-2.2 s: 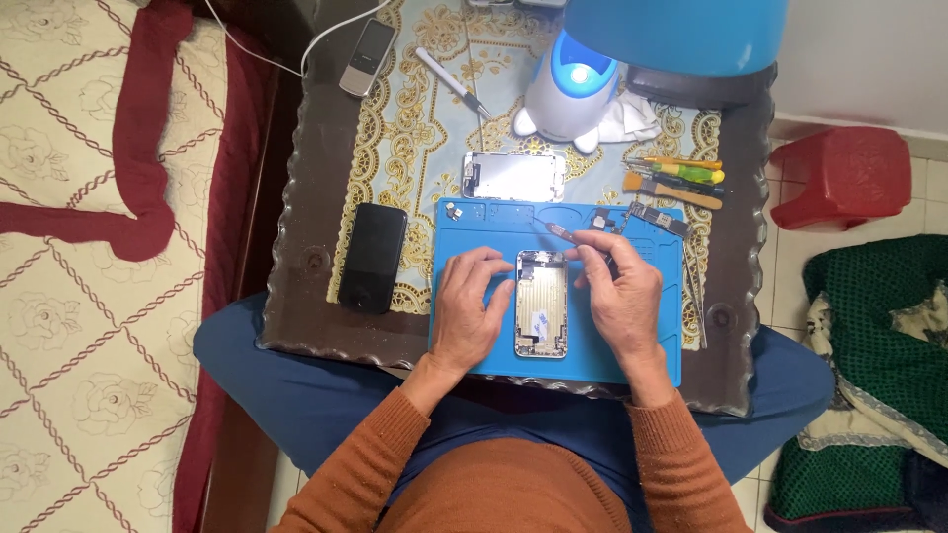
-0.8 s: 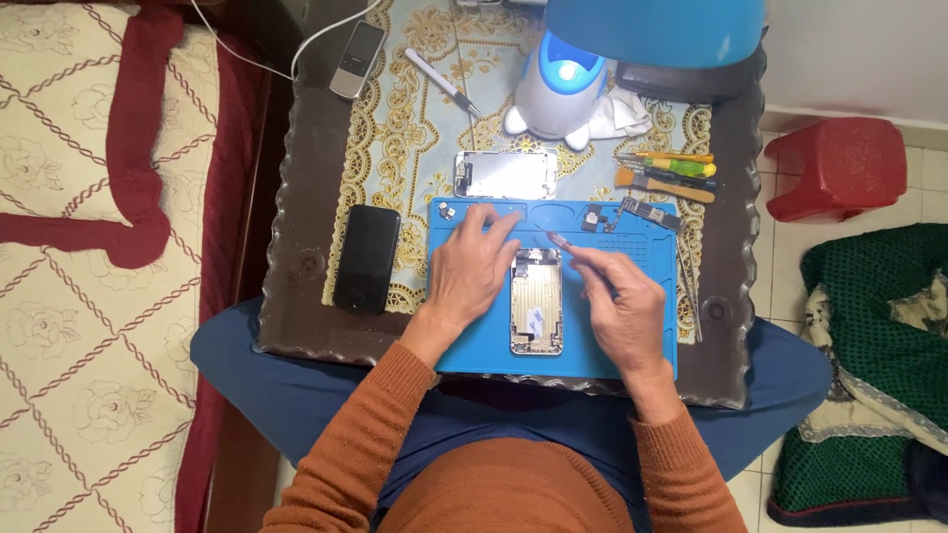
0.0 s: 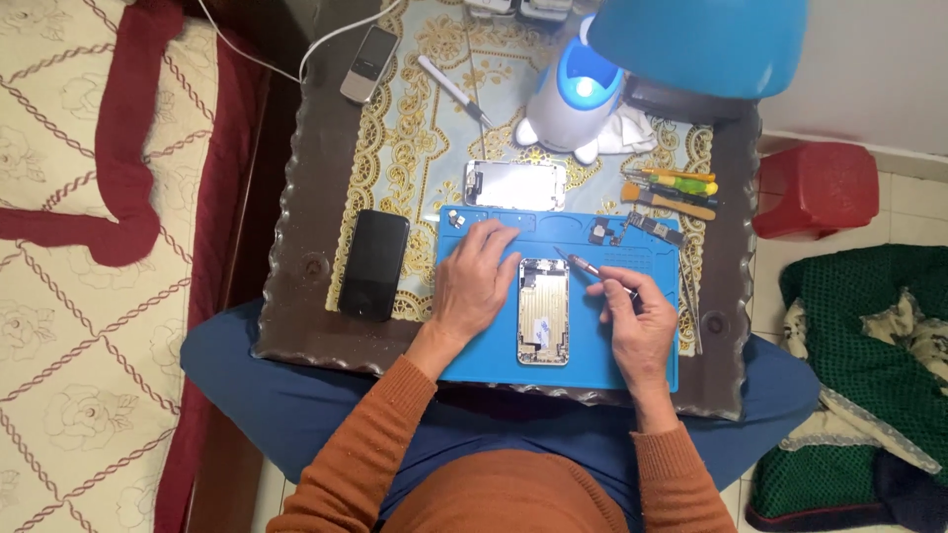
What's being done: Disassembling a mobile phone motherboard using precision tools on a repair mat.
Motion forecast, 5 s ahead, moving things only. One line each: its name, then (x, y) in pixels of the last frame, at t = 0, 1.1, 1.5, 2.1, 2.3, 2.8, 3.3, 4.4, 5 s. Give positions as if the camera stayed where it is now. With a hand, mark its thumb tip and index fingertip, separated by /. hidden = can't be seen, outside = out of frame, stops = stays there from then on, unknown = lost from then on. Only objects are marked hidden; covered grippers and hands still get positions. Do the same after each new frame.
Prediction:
white tissue: (628, 132) (628, 132) (628, 132) (628, 132) (628, 132) (628, 132) (628, 132) (628, 132) (665, 145)
left hand: (517, 251)/(519, 233) (515, 257)/(513, 253) (515, 256)/(512, 254) (515, 256)/(510, 255) (516, 256)/(511, 254) (514, 256)/(510, 253) (516, 257)/(515, 248) (615, 192)/(607, 175) (668, 176)/(661, 140)

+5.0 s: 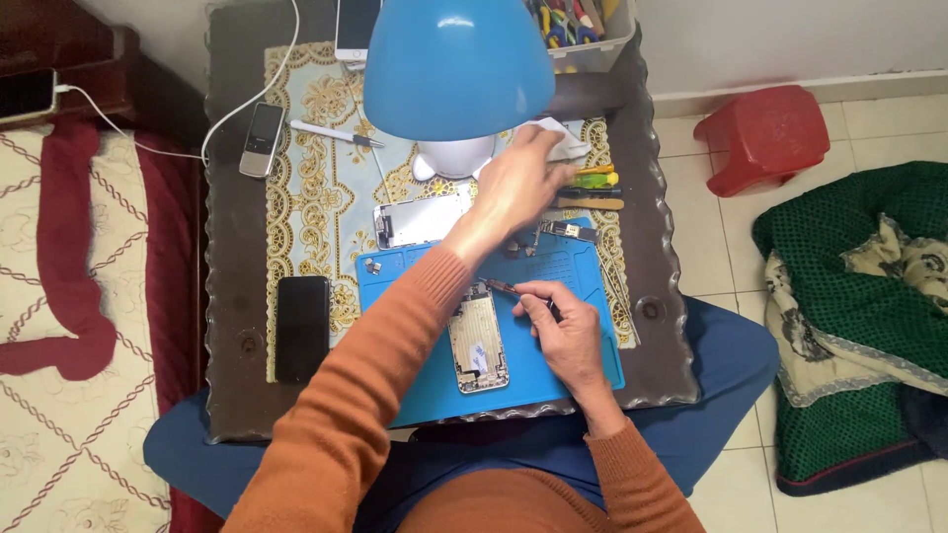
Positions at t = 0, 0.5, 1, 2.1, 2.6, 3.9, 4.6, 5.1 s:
precision screwdriver: (515, 292) (518, 288) (516, 287) (535, 287) (524, 294) (485, 285) (482, 284) (473, 284)
left hand: (570, 171)/(558, 136) (472, 139)/(456, 102) (484, 131)/(444, 81) (474, 350)/(451, 301) (489, 398)/(466, 333) (484, 422)/(478, 347) (482, 406)/(475, 343) (482, 403)/(474, 343)
right hand: (524, 297)/(517, 291) (522, 299)/(516, 285) (523, 297)/(517, 284) (551, 280)/(540, 279) (518, 293)/(523, 270) (481, 279)/(478, 254) (482, 276)/(478, 250) (472, 279)/(466, 254)

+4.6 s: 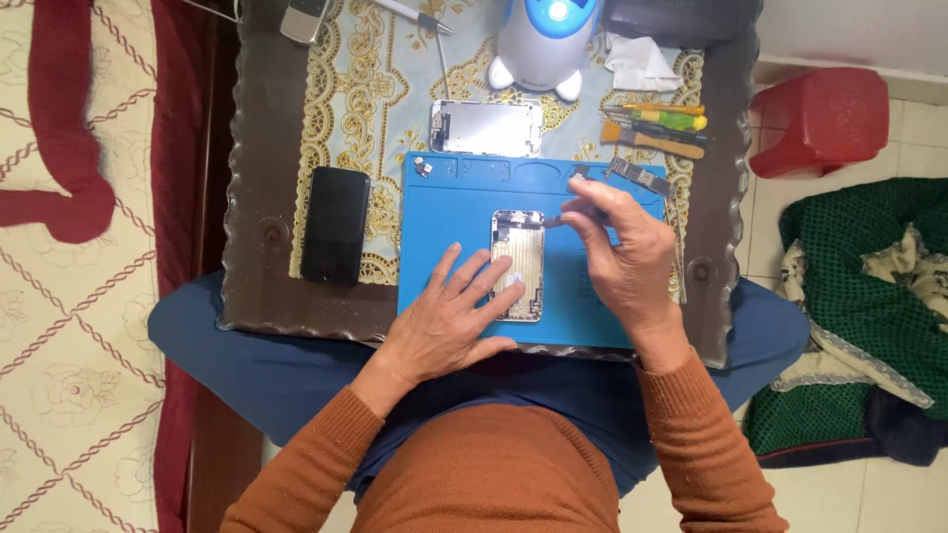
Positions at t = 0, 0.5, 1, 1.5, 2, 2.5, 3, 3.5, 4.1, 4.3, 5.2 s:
precision screwdriver: (563, 219) (550, 217) (546, 220) (533, 220) (528, 223) (532, 221) (535, 222) (538, 222) (538, 221) (541, 221) (551, 220)
right hand: (563, 210)/(569, 180) (548, 211)/(551, 182) (538, 217)/(545, 201) (539, 208)/(555, 214) (529, 204)/(540, 212) (539, 207)/(534, 197) (544, 205)/(536, 191) (551, 208)/(538, 184) (550, 209)/(540, 182) (557, 210)/(543, 182) (567, 215)/(546, 187)

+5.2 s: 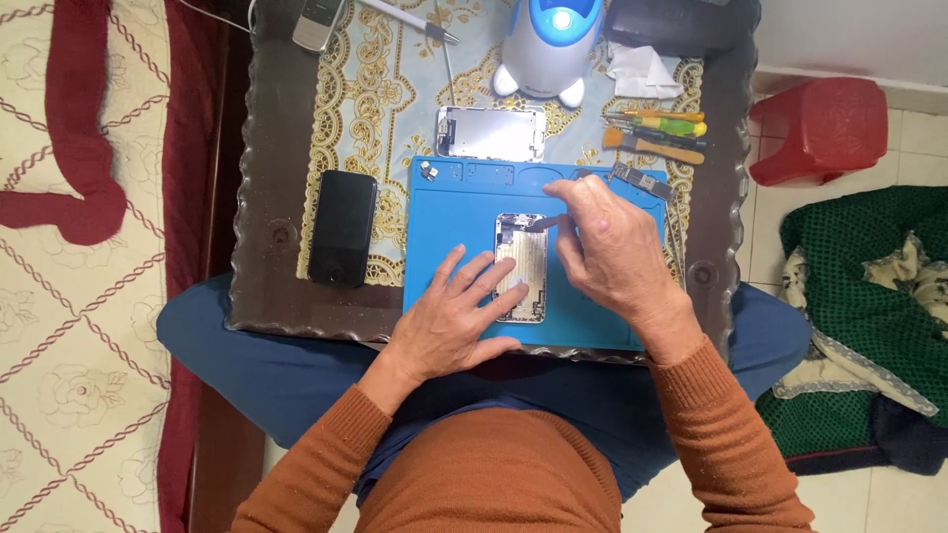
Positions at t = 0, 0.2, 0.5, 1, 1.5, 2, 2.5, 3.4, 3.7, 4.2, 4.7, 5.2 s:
precision screwdriver: (554, 221) (549, 221) (538, 225) (538, 224) (544, 220) (588, 201) (655, 190) (663, 191) (669, 195) (652, 252) (594, 235) (607, 229)
left hand: (523, 346)/(526, 286) (523, 346)/(526, 285) (523, 346)/(526, 287) (523, 348)/(526, 287) (523, 346)/(523, 287) (523, 347)/(527, 286) (517, 284)/(519, 248) (561, 222)/(557, 186) (565, 222)/(560, 183) (531, 288)/(530, 250) (534, 315)/(525, 262) (533, 328)/(532, 272)
right hand: (570, 216)/(549, 188) (564, 215)/(544, 189) (549, 207)/(532, 189) (547, 214)/(529, 186) (558, 214)/(538, 183) (595, 201)/(578, 171) (642, 200)/(634, 190) (628, 210)/(620, 200) (630, 214)/(620, 202) (621, 276)/(624, 262) (580, 287)/(576, 265) (599, 288)/(600, 265)

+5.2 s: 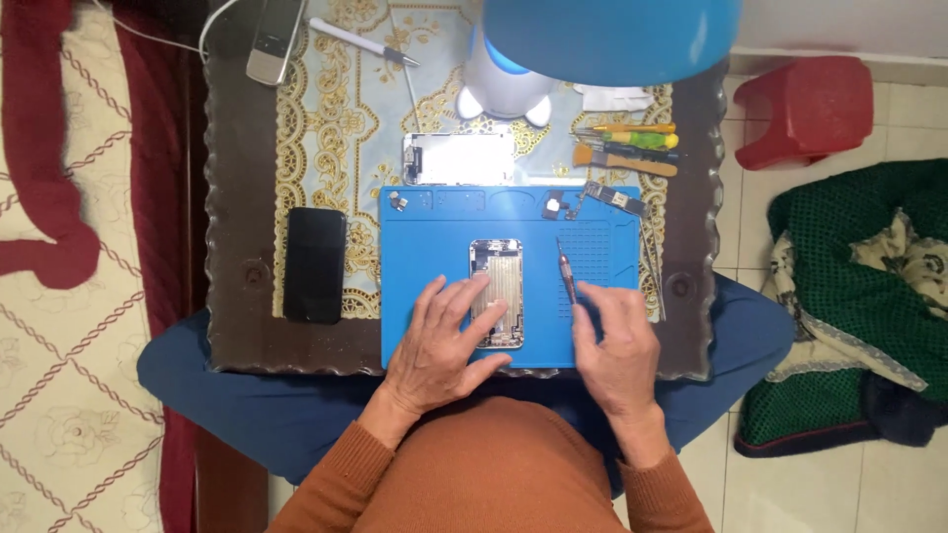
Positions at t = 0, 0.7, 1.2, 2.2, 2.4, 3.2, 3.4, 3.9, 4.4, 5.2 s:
precision screwdriver: (567, 280) (581, 321) stops
metal tweezers: (655, 275) (662, 268) (674, 267) (609, 178) (614, 183) (606, 258) (604, 279) (598, 336) (536, 308) (535, 300)
phone motherboard: (613, 197) (613, 197) (613, 197) (596, 188) (599, 195) (607, 209) stops
small phone camera module: (554, 206) (554, 206) (554, 206) (554, 206) (554, 206) (564, 223) stops
right hand: (578, 309)/(577, 287) (662, 297)/(672, 291) (694, 296)/(694, 285) (608, 202)/(611, 188) (612, 206)/(617, 185) (573, 226)/(566, 223) (606, 264)/(579, 239) (570, 314)/(560, 295) (531, 309)/(517, 302) (538, 297)/(514, 294)

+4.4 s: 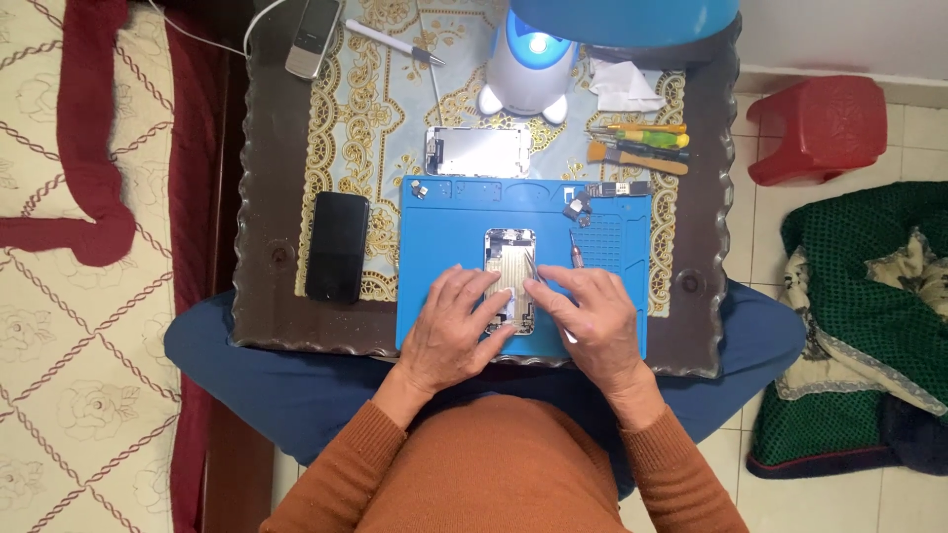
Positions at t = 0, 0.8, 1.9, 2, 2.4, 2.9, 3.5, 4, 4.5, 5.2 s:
metal tweezers: (545, 292) (544, 283) (552, 220) (551, 220) (547, 216) (537, 211) (581, 227) (584, 221) (588, 221) (599, 210)
small metal bracket: hidden (520, 245) (538, 192) (538, 192) (536, 191) (524, 190) stops
right hand: (540, 292)/(527, 284) (547, 281)/(524, 276) (558, 219)/(536, 222) (559, 217)/(538, 219) (553, 217)/(534, 219) (535, 215)/(526, 212) (561, 220)/(557, 212) (548, 207)/(543, 200) (556, 211)/(553, 203) (568, 202)/(567, 197)

